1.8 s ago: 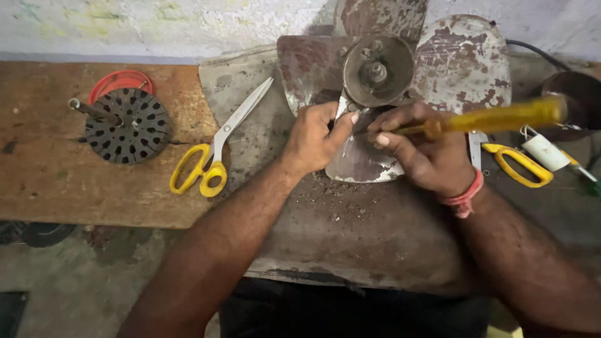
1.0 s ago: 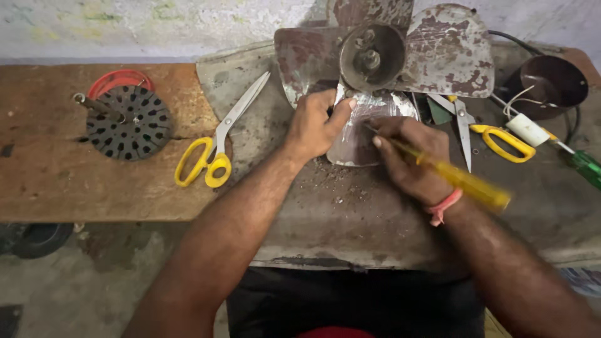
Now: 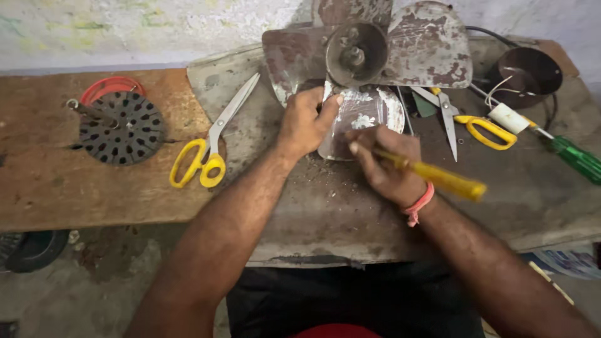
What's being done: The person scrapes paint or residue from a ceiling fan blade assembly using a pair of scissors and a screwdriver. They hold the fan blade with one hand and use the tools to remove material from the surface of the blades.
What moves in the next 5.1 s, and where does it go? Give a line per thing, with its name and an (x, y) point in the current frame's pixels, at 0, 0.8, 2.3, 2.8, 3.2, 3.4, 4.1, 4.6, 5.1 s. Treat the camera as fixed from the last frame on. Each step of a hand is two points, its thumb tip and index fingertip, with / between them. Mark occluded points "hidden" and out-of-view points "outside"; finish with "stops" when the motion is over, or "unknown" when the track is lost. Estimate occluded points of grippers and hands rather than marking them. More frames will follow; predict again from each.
yellow-handled screwdriver: (416, 167) (426, 158) (406, 167) (409, 166) (425, 146) (411, 162) (403, 171) (418, 143) (399, 170)
left hand: (339, 95)/(333, 103) (339, 95)/(332, 105) (338, 95)/(335, 101) (338, 96)/(333, 102) (337, 96)/(331, 105) (336, 94)/(329, 105) (325, 99)/(331, 99) (325, 103)/(326, 114) (327, 89)/(336, 107)
right hand: (358, 135)/(367, 140) (366, 125)/(375, 128) (354, 135)/(361, 134) (361, 130)/(361, 127) (366, 124)/(370, 123) (361, 127)/(365, 124) (350, 134)/(356, 135) (357, 129)/(359, 128) (337, 140)/(342, 140)

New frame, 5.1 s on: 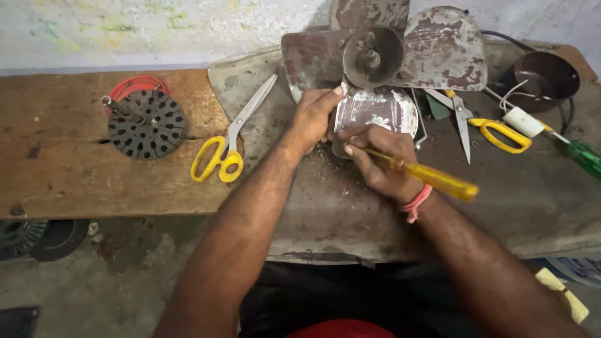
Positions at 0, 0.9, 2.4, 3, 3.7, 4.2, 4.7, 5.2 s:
yellow-handled screwdriver: (408, 168) (397, 177) (432, 164) (439, 179) (437, 173) (446, 155) (441, 151) (444, 146)
left hand: (339, 88)/(348, 107) (342, 94)/(349, 107) (350, 108)/(343, 121) stops
right hand: (349, 138)/(353, 137) (352, 127)/(357, 123) (378, 154)/(381, 154) (389, 151)/(398, 154) (380, 150)/(388, 152) (378, 132)/(381, 133) (377, 126)/(377, 130) (378, 123)/(376, 122)

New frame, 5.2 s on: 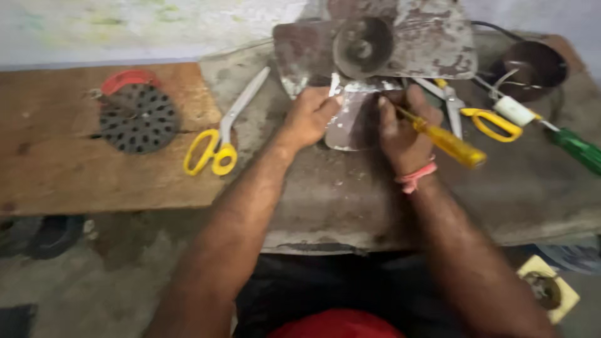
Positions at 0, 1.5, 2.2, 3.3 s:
yellow-handled screwdriver: (432, 131) (481, 78) (430, 89) (430, 89)
large yellow-handled scissors: (226, 123) (220, 128) (268, 122) (280, 125)
left hand: (339, 96)/(334, 108) (253, 97)/(246, 86) (306, 124)/(316, 105) (325, 133)/(325, 127)
right hand: (366, 109)/(365, 109) (477, 114)/(487, 99) (382, 116)/(403, 97) (378, 126)/(404, 86)

